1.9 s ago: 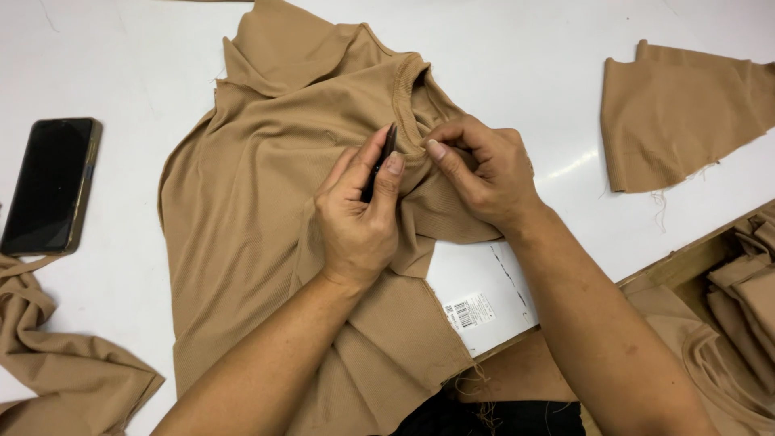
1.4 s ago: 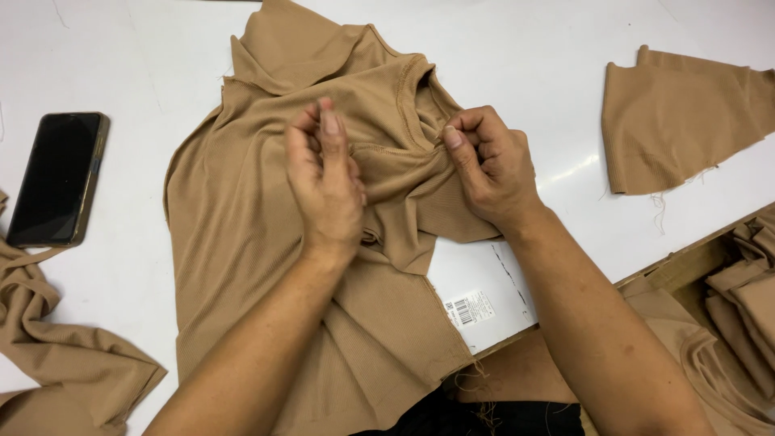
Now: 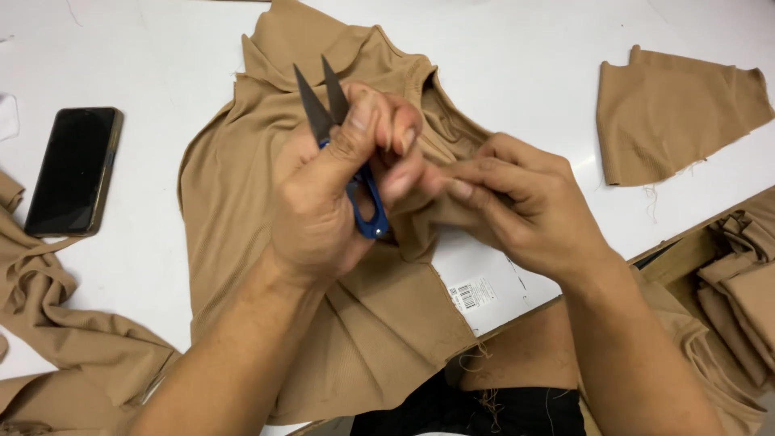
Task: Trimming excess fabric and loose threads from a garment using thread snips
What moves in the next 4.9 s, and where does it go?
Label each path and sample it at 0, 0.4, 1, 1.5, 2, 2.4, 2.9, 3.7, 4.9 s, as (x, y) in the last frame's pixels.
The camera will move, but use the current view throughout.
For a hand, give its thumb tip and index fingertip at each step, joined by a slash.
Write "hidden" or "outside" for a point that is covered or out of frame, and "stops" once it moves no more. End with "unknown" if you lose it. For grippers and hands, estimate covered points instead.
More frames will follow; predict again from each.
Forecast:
tan ribbed shirt: (329, 216) (331, 229) stops
blue-handled thread snips: (343, 151) (396, 161) (410, 186) (381, 196) (320, 145) (300, 135) (308, 149) (425, 185) (340, 150)
left hand: (373, 107)/(384, 143) (379, 179)/(391, 185) (405, 193)/(413, 208) (337, 190)/(350, 213) (327, 91)/(351, 118) (299, 70)/(335, 96) (335, 86)/(358, 112) (411, 204)/(415, 199) (376, 110)/(371, 148)
right hand: (454, 188)/(443, 165) (482, 188)/(464, 173) (507, 183)/(476, 151) (511, 171)/(507, 162) (507, 187)/(471, 156) (550, 175)/(521, 155) (458, 183)/(463, 178) (502, 172)/(490, 157) (488, 181)/(457, 138)

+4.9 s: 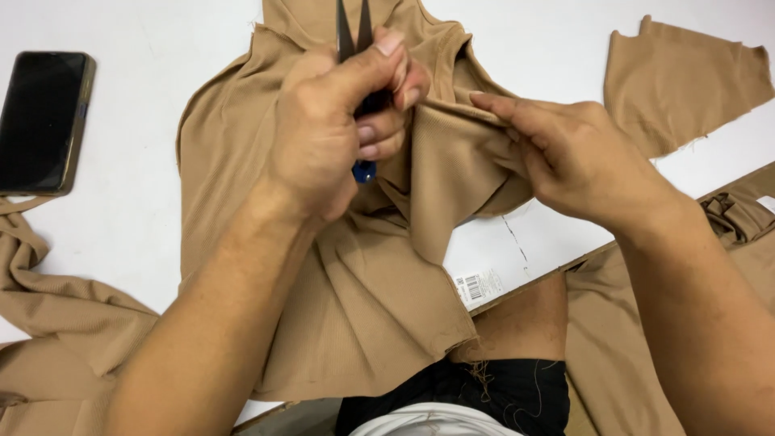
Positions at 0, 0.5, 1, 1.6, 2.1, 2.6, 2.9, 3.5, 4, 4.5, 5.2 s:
tan ribbed shirt: (333, 194) (331, 194) (333, 199) (334, 197) (331, 192) (332, 201) (333, 200) (341, 195) (341, 198) (344, 197) (360, 198)
blue-handled thread snips: (361, 91) (389, 105) (358, 91) (366, 93) (345, 82) (423, 104) (452, 155) (396, 103) (461, 134) (434, 154) (424, 126)
left hand: (403, 46)/(395, 90) (428, 58)/(426, 94) (383, 26)/(386, 63) (370, 18)/(382, 72) (354, 10)/(358, 48) (417, 102)/(416, 101) (432, 169)/(433, 164) (439, 136)/(406, 142) (479, 146)/(453, 127) (425, 160)/(430, 155) (449, 133)/(432, 156)
right hand: (502, 144)/(474, 95) (537, 167)/(502, 101) (503, 120)/(502, 110) (533, 145)/(491, 107) (465, 143)/(465, 76) (471, 135)/(495, 134) (471, 160)/(501, 159) (556, 65)/(553, 98) (562, 97)/(542, 127) (558, 119)/(553, 101) (460, 175)/(461, 171)

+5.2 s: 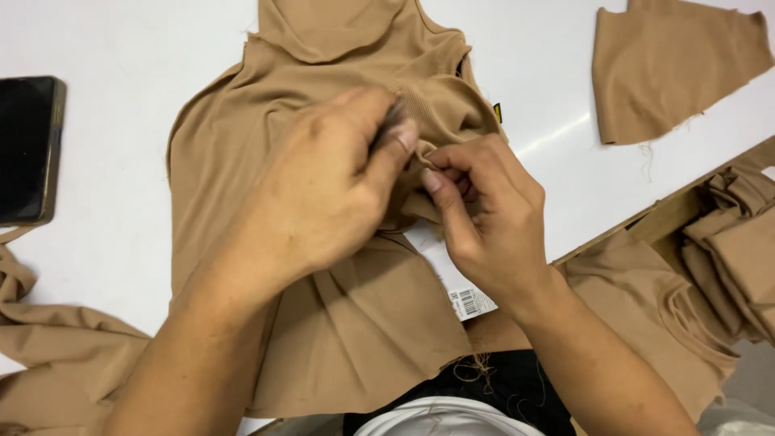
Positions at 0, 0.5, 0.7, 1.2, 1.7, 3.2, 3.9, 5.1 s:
blue-handled thread snips: (387, 127) (375, 110) (348, 88) (362, 94) (419, 205) hidden (412, 196) (401, 134)
left hand: (413, 133)/(399, 158) (408, 113)/(407, 140) (390, 82)/(385, 108) (406, 91)/(404, 115) (413, 218)/(397, 224) (398, 191)/(404, 196) (435, 208)/(404, 214) (453, 156)/(392, 165)
right hand: (433, 173)/(433, 170) (454, 196)/(439, 183) (462, 200)/(450, 191) (447, 210)/(451, 217) (474, 217)/(455, 204) (489, 226)/(456, 202) (470, 209)/(458, 199) (433, 211)/(459, 169)

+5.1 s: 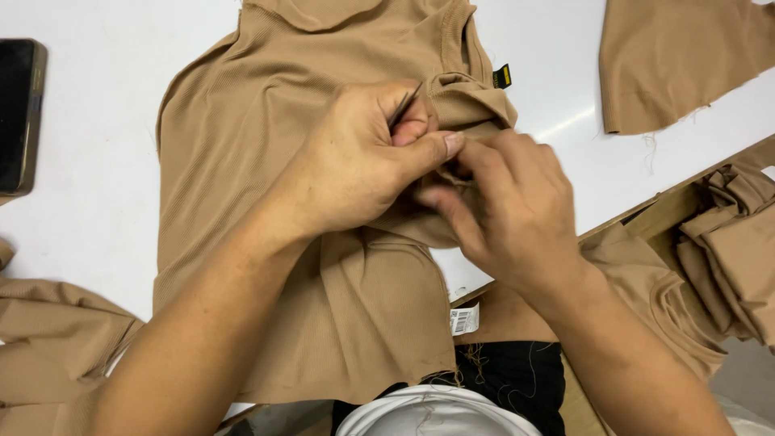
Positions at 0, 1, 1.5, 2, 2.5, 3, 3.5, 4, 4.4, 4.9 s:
blue-handled thread snips: (402, 109) (390, 103) (372, 80) (337, 78) (389, 115) (484, 269) (353, 206) (220, 143) (112, 92) (58, 136)
left hand: (456, 136)/(392, 141) (437, 131)/(384, 129) (426, 119)/(374, 118) (394, 94)/(338, 109) (428, 136)/(472, 97) (538, 252)/(544, 266) (494, 142)/(527, 99) outside (157, 48)/(155, 49) (131, 134)/(81, 76)
right hand: (432, 193)/(461, 150) (454, 204)/(476, 181) (493, 205)/(519, 201) (456, 168)/(463, 170) (538, 185)/(544, 140) (559, 369)/(547, 360) (525, 284)/(547, 265) (592, 128)/(600, 134) (385, 150)/(395, 152) (315, 103)/(326, 116)

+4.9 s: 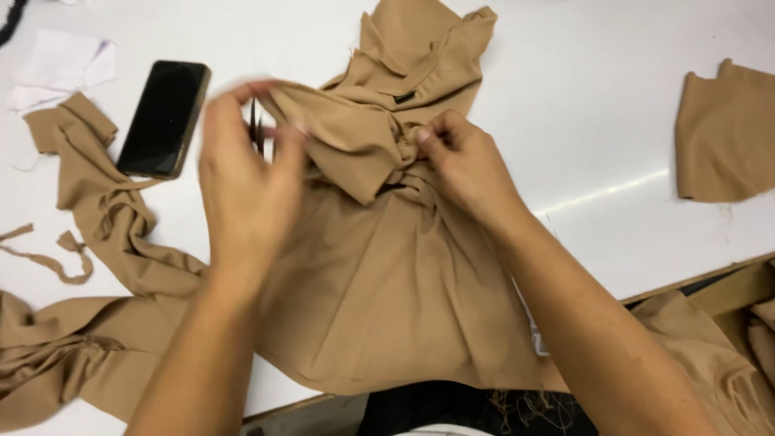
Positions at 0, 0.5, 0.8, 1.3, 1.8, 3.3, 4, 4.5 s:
blue-handled thread snips: (257, 131) (289, 170) (301, 185) (260, 165) (360, 193) (308, 204) (371, 211) (382, 199)
left hand: (301, 137)/(282, 92) (441, 273)/(440, 234) (303, 185)/(303, 172) (293, 147)/(289, 133) (357, 185)/(357, 153) (337, 206)/(324, 194) (385, 199)/(390, 159) (401, 196)/(375, 150)
right hand: (416, 133)/(421, 144) (409, 130)/(396, 126) (406, 135)/(406, 123) (407, 135)/(410, 138) (412, 129)/(415, 135) (396, 159)/(390, 153) (388, 153)/(379, 156) (388, 146)/(382, 158)

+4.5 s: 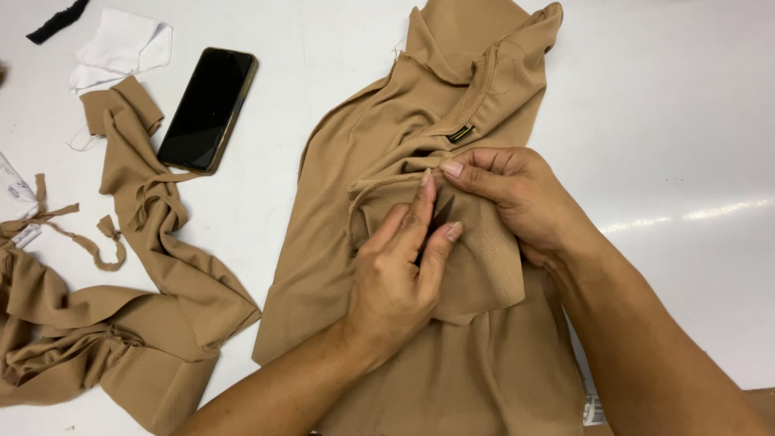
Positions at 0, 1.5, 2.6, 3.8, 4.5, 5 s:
blue-handled thread snips: (430, 233) (421, 226) (412, 228) (420, 229) (416, 223) (422, 237)
left hand: (453, 231)/(428, 175) (443, 226)/(418, 172) (436, 226)/(412, 170) (441, 231)/(421, 177) (440, 227)/(413, 172) (449, 235)/(425, 181)
right hand: (444, 167)/(435, 180) (447, 172)/(437, 178) (435, 201)/(417, 168) (454, 172)/(443, 177) (441, 188)/(428, 190) (449, 187)/(442, 196)

